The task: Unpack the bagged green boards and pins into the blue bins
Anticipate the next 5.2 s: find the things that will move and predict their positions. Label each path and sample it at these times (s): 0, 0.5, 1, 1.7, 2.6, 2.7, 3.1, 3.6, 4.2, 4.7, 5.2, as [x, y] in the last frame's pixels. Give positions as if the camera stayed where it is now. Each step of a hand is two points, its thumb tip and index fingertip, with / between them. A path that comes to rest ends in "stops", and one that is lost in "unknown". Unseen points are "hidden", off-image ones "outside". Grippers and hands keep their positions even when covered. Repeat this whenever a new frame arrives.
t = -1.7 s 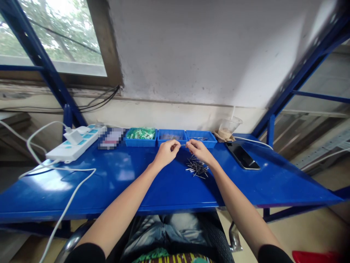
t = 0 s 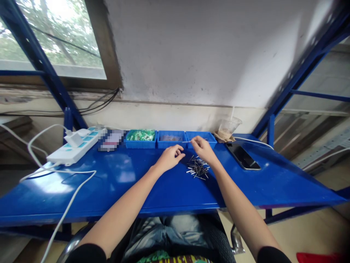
pile of metal pins: [198, 167] [198, 167] [198, 167] [198, 167] [198, 167] [198, 167] [198, 167] [198, 167] [182, 163] [173, 161] [172, 163]
thin metal pin: hidden [187, 160] [181, 146] [182, 146] [181, 148] [182, 147] [196, 139] hidden hidden hidden hidden
thin metal pin: hidden hidden hidden hidden hidden hidden hidden [183, 157] [175, 147] [167, 146] [168, 149]
left hand: [184, 155]/[185, 152] [182, 157]/[183, 159] [177, 146]/[177, 147] [178, 146]/[178, 149] [179, 146]/[179, 151] [179, 147]/[179, 151] [190, 167]/[189, 166] [178, 155]/[179, 157] [170, 146]/[172, 147] [162, 148]/[163, 150] [164, 149]/[165, 152]
right hand: [192, 140]/[192, 144] [188, 143]/[189, 148] [187, 147]/[185, 151] [186, 146]/[185, 151] [184, 145]/[184, 151] [184, 145]/[184, 151] [202, 138]/[203, 136] [196, 147]/[195, 149] [168, 161]/[166, 158] [169, 154]/[171, 156] [173, 150]/[171, 150]

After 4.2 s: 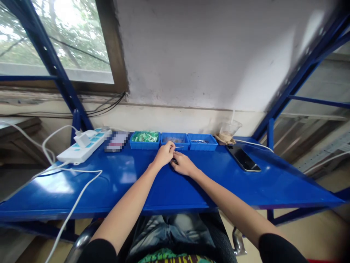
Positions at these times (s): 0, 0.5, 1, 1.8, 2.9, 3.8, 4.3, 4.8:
pile of metal pins: [188, 163] [179, 160] [177, 163] stops
thin metal pin: [179, 148] [171, 147] [172, 150] [173, 151] hidden hidden hidden hidden
thin metal pin: hidden hidden hidden hidden [162, 156] [172, 152] [173, 151] [197, 140]
left hand: [173, 147]/[176, 148] [166, 149]/[167, 151] [168, 150]/[169, 153] [171, 149]/[170, 154] [159, 154]/[158, 157] [170, 151]/[169, 154] [171, 151]/[170, 154] [163, 156]/[166, 156]
right hand: [172, 162]/[170, 158] [173, 154]/[175, 156] [177, 150]/[175, 151] [176, 151]/[175, 151] [180, 149]/[179, 148] [174, 153]/[175, 152] [176, 151]/[175, 152] [204, 135]/[205, 136]

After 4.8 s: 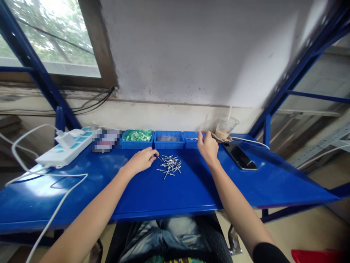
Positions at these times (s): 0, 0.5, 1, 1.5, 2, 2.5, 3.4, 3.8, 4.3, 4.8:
thin metal pin: hidden [164, 155] [164, 152] [166, 152] [165, 152] [193, 139] hidden hidden hidden hidden
left hand: [156, 157]/[159, 156] [162, 153]/[160, 158] [161, 150]/[161, 153] [163, 152]/[162, 155] [162, 151]/[161, 154] [162, 160]/[163, 161] [164, 148]/[163, 148] [165, 151]/[164, 150] [165, 151]/[164, 151] [163, 149]/[163, 151]
right hand: [199, 134]/[200, 135] [166, 157]/[166, 156] [168, 154]/[168, 155] [168, 155]/[168, 154] [167, 155]/[168, 154] [199, 134]/[203, 133] [169, 154]/[167, 154] [169, 153]/[168, 154] [169, 152]/[168, 153] [169, 152]/[169, 151]

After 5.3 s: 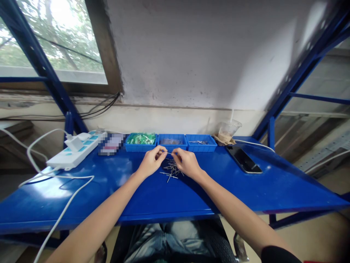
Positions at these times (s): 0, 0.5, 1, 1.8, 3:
thin metal pin: [170, 153] [169, 153] [192, 142] hidden hidden
right hand: [173, 155]/[173, 155] [173, 155]/[173, 156] [195, 139]/[196, 139] [173, 156]/[173, 156] [174, 153]/[174, 154]

